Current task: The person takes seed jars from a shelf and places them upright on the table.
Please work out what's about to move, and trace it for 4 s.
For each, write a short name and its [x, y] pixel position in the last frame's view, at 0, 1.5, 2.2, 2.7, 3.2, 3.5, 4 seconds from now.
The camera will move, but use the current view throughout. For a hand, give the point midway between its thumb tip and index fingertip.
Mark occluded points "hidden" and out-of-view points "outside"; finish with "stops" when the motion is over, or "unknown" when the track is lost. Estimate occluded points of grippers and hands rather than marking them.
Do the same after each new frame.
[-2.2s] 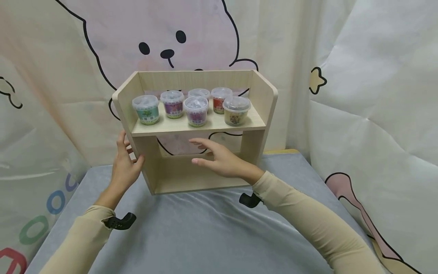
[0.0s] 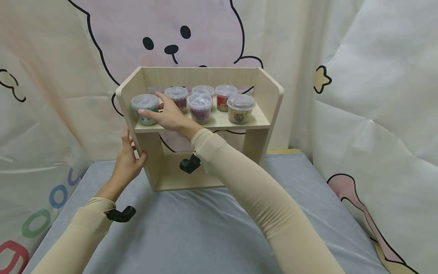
seed jar with green label: [146, 109] [153, 130] [161, 166] [167, 183] [167, 197] [163, 204] [163, 211]
right hand: [150, 100] [158, 122] [166, 163] [171, 183] [170, 198] [166, 206] [165, 213]

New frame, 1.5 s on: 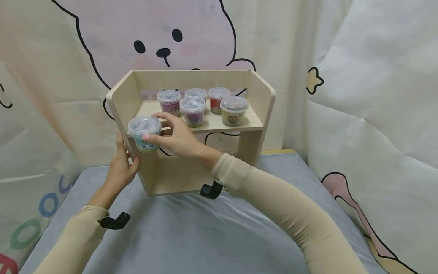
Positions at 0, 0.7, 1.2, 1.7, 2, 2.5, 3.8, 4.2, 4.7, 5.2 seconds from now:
seed jar with green label: [146, 134] [155, 170] [161, 187] [161, 201] [158, 209] [158, 216] stops
right hand: [151, 126] [160, 167] [165, 187] [165, 202] [161, 210] [160, 218] [171, 198] [174, 186] [189, 153] [202, 130]

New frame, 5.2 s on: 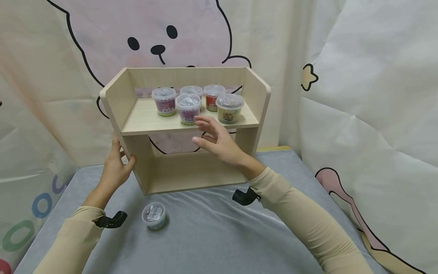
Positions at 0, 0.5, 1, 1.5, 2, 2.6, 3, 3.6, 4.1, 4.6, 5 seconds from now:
seed jar with purple label: [189, 109] [189, 109] [189, 108] [187, 110] [185, 112] [181, 119] [181, 133] [183, 154] [186, 170] [183, 186] [182, 195]
right hand: [197, 128] [202, 108] [196, 102] [191, 102] [190, 105] [185, 114] [187, 127] [188, 152] [190, 170] [187, 186] [186, 196]

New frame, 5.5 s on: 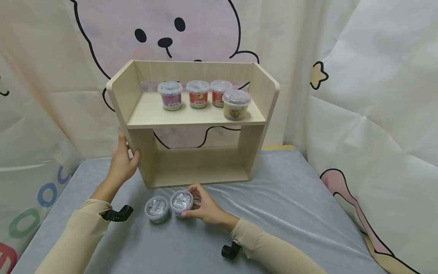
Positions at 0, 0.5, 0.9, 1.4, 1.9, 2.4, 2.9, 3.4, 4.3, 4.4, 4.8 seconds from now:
right hand: [186, 204] [185, 208] [185, 208] [187, 200] [187, 194] [186, 178] [186, 149] [184, 115] [177, 90] [177, 88] [176, 86]

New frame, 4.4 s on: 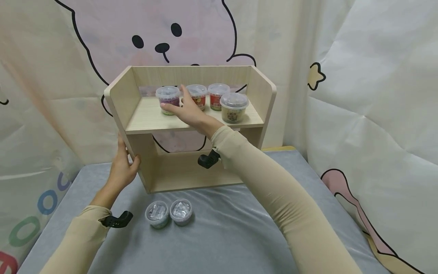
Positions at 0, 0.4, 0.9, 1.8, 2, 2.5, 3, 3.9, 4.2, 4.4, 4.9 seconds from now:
seed jar with purple label: [168, 100] [168, 100] [164, 102] [162, 106] [164, 107] [169, 113] [175, 126] [191, 153] [195, 161] [198, 166] [201, 177]
right hand: [174, 92] [173, 90] [168, 93] [164, 98] [167, 99] [170, 106] [179, 120] [195, 150] [199, 160] [202, 165] [205, 177]

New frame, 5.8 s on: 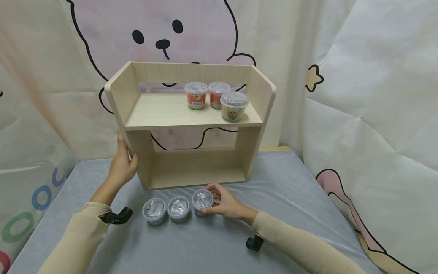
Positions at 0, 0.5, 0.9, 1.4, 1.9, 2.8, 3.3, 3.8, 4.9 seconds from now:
seed jar with red label: [196, 95] [196, 95] [196, 95] [196, 95] [196, 95] [196, 95] [196, 96] [195, 95] [185, 101]
right hand: [206, 201] [205, 206] [206, 201] [207, 182] [203, 160] [205, 102] [201, 89] [199, 84] [189, 91]

